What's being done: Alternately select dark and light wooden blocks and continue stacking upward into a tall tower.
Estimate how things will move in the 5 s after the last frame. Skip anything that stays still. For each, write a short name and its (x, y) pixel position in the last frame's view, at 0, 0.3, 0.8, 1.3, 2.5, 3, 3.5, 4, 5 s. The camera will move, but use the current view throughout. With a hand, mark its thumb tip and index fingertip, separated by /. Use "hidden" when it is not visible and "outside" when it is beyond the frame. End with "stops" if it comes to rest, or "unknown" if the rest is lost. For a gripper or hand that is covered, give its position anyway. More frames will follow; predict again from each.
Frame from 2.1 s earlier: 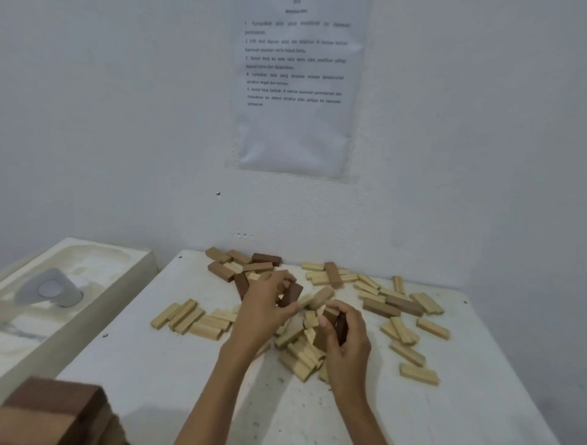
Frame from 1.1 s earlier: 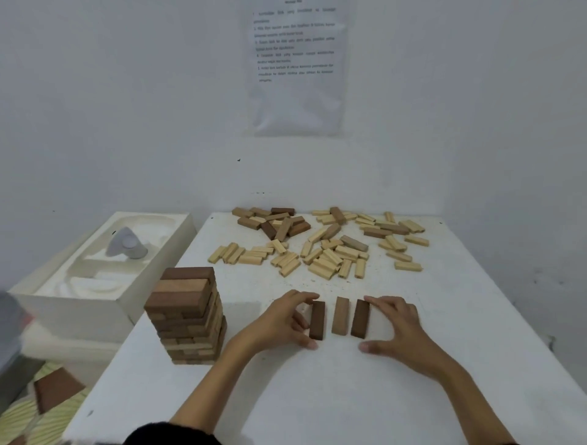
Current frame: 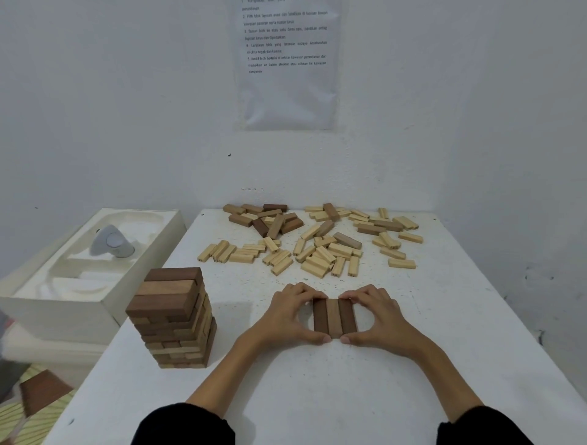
dark brown wooden block: (321, 316) (321, 317) (320, 314) (312, 279) (145, 281) stops
tan wooden block: (334, 317) (334, 318) (334, 316) (331, 281) (164, 279) stops
dark brown wooden block: (348, 316) (348, 317) (348, 315) (350, 279) (183, 277) (183, 279) stops
left hand: (332, 337)/(329, 296) (333, 339)/(330, 297) (333, 338)/(332, 298) (328, 308)/(327, 256) (149, 303)/(171, 261) (152, 306)/(173, 261) (84, 230)/(138, 226) (97, 263)/(154, 252) (112, 232)/(162, 225)
right hand: (340, 338)/(337, 296) (340, 340)/(336, 296) (336, 339)/(334, 297) (340, 312)/(331, 256) (163, 305)/(175, 255) (159, 307)/(177, 255) (179, 261)/(217, 227) (163, 289)/(194, 258) (265, 250)/(257, 233)

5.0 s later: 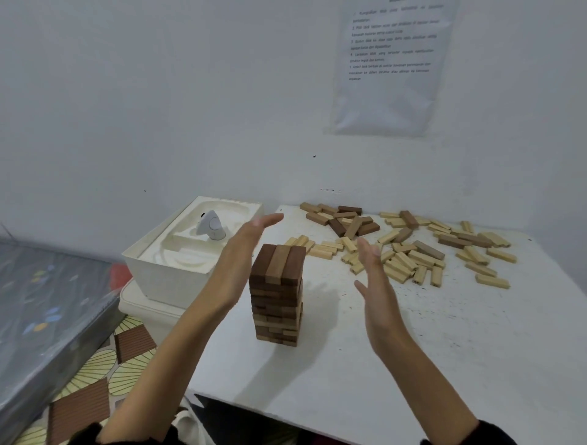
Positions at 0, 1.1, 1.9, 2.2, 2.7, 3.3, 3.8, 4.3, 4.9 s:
pinkish tan wooden block: (403, 236) (403, 236) hidden hidden hidden (407, 221) (399, 268) (389, 319) (407, 317)
light brown wooden block: (454, 242) (454, 242) (454, 242) (454, 242) (444, 240) (452, 219) (441, 287) (421, 321) (422, 321)
grayish tan wooden block: (429, 250) (429, 250) (473, 229) (470, 237) (453, 240) (465, 228) (455, 285) (433, 318) (446, 331)
left hand: (258, 213)/(287, 212) (402, 238)/(404, 235) (403, 234)/(409, 230) (403, 233)/(409, 228) (403, 233)/(408, 228) (412, 223)/(418, 218) (413, 269)/(410, 264) (405, 328)/(396, 297) (425, 343)/(411, 293)
right hand: (374, 246)/(360, 230) (445, 261)/(448, 251) (487, 225)/(488, 221) (470, 218)/(482, 214) (444, 255)/(455, 243) (453, 225)/(457, 228) (438, 275)/(445, 265) (432, 310)/(422, 298) (443, 356)/(438, 304)

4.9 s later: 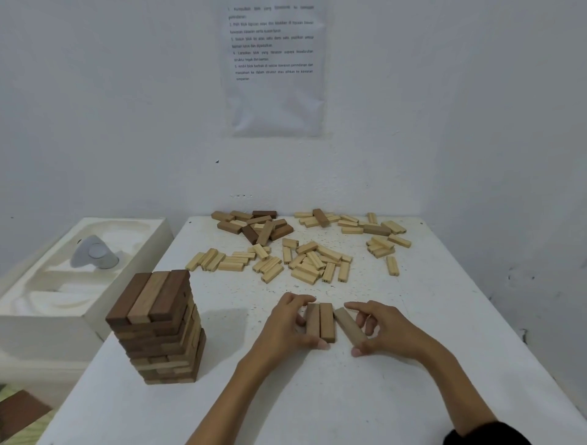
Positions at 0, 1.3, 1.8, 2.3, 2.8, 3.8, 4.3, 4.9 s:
pinkish tan wooden block: (313, 321) (310, 319) (325, 311) (317, 314) (321, 313) stops
grayish tan wooden block: (349, 327) (338, 324) (343, 332) (325, 342) stops
left hand: (330, 344)/(317, 294) (332, 311)/(306, 286) (340, 345)/(323, 284) (330, 367)/(294, 293) (334, 383)/(298, 302) (328, 377)/(297, 307) (334, 361)/(296, 298) (319, 351)/(313, 307)
right hand: (347, 354)/(342, 300) (366, 302)/(362, 282) (369, 298)/(362, 288) (349, 356)/(357, 302) (326, 355)/(343, 301) (336, 375)/(348, 306) (339, 364)/(347, 299) (332, 353)/(328, 309)

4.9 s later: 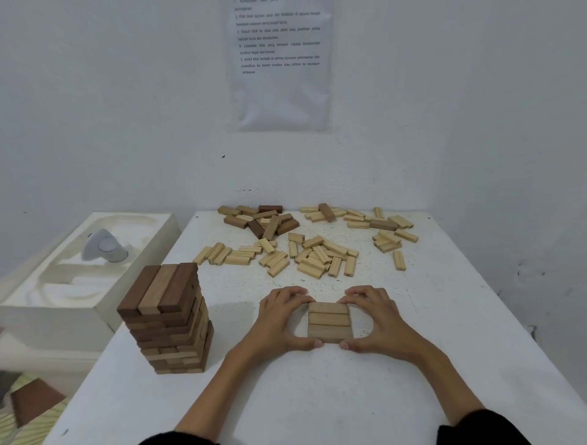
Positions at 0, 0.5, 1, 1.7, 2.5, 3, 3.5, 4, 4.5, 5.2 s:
pinkish tan wooden block: (328, 308) (338, 272) (237, 228) (153, 263) (158, 264) (167, 264) stops
light brown wooden block: (328, 319) (339, 285) (237, 245) (147, 277) (150, 278) (160, 277) stops
grayish tan wooden block: (329, 333) (341, 300) (237, 263) (147, 292) stops
beige wooden block: (382, 225) (382, 225) (382, 225) (382, 225) (382, 225) (382, 225) (382, 225) (382, 225) (381, 226) (392, 197)
left hand: (325, 344)/(319, 301) (331, 311)/(323, 265) (221, 284)/(222, 219) (124, 307)/(142, 253) (126, 305)/(152, 252) (191, 244)/(199, 220) (333, 265)/(331, 247) (320, 232)/(319, 223) (334, 216)/(331, 204) (322, 217)/(327, 217)
right hand: (338, 346)/(334, 303) (354, 318)/(347, 266) (251, 283)/(251, 221) (163, 303)/(173, 252) (166, 305)/(179, 246) (231, 282)/(235, 220) (355, 276)/(358, 250) (366, 244)/(369, 227) (374, 233)/(380, 223) (400, 190)/(392, 189)

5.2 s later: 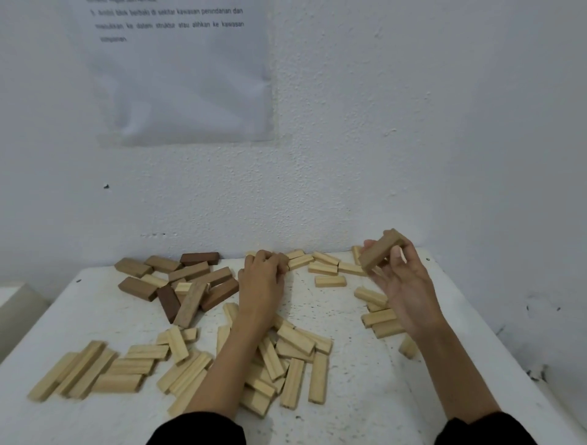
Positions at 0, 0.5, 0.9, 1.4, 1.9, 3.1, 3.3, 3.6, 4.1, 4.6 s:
medium brown wooden block: (280, 267) (224, 269) (231, 277) (265, 296) outside outside outside outside outside outside
reddish brown wooden block: (219, 294) (219, 294) (236, 288) (277, 305) outside outside outside outside outside outside
beige wooden block: (382, 250) (323, 286) (320, 294) (324, 334) outside outside outside outside outside outside
left hand: (276, 270)/(285, 269) (225, 276)/(222, 257) (220, 280)/(222, 272) (276, 312)/(264, 284) outside outside outside outside outside outside
right hand: (396, 244)/(379, 232) (323, 278)/(320, 259) (315, 286)/(311, 265) (314, 330)/(320, 308) outside outside outside outside outside outside

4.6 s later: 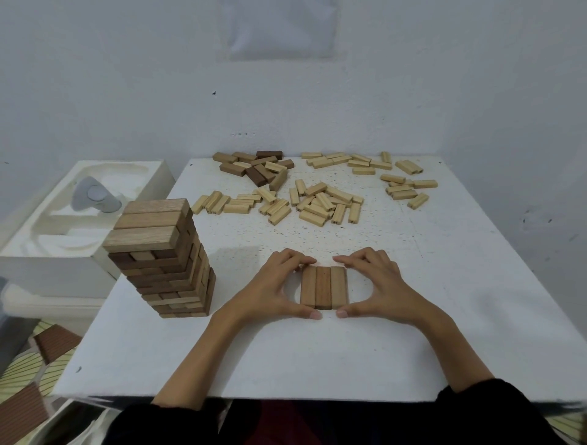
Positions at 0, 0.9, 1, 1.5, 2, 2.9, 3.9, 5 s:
medium brown wooden block: (308, 286) (307, 262) (306, 243) (192, 184) (148, 210) (146, 215) (117, 227) hidden
reddish brown wooden block: (323, 287) (326, 262) (327, 243) (217, 181) (172, 206) (169, 213) (140, 226) hidden
beige wooden block: (338, 287) (344, 261) (346, 242) (242, 180) (196, 204) (193, 210) (166, 224) hidden
grayish brown wooden block: (278, 180) (278, 180) (278, 180) (278, 180) (278, 180) (278, 180) (278, 180) (299, 163)
left hand: (321, 314)/(319, 263) (323, 292)/(322, 239) (323, 276)/(322, 218) (189, 212)/(205, 157) (128, 237)/(150, 186) (118, 242)/(151, 187) (303, 198)/(305, 190) (265, 171)/(260, 161)
right hand: (335, 311)/(331, 255) (331, 293)/(323, 240) (333, 276)/(324, 218) (205, 213)/(204, 155) (147, 238)/(152, 184) (144, 240)/(152, 179) (336, 196)/(332, 179) (299, 161)/(299, 157)

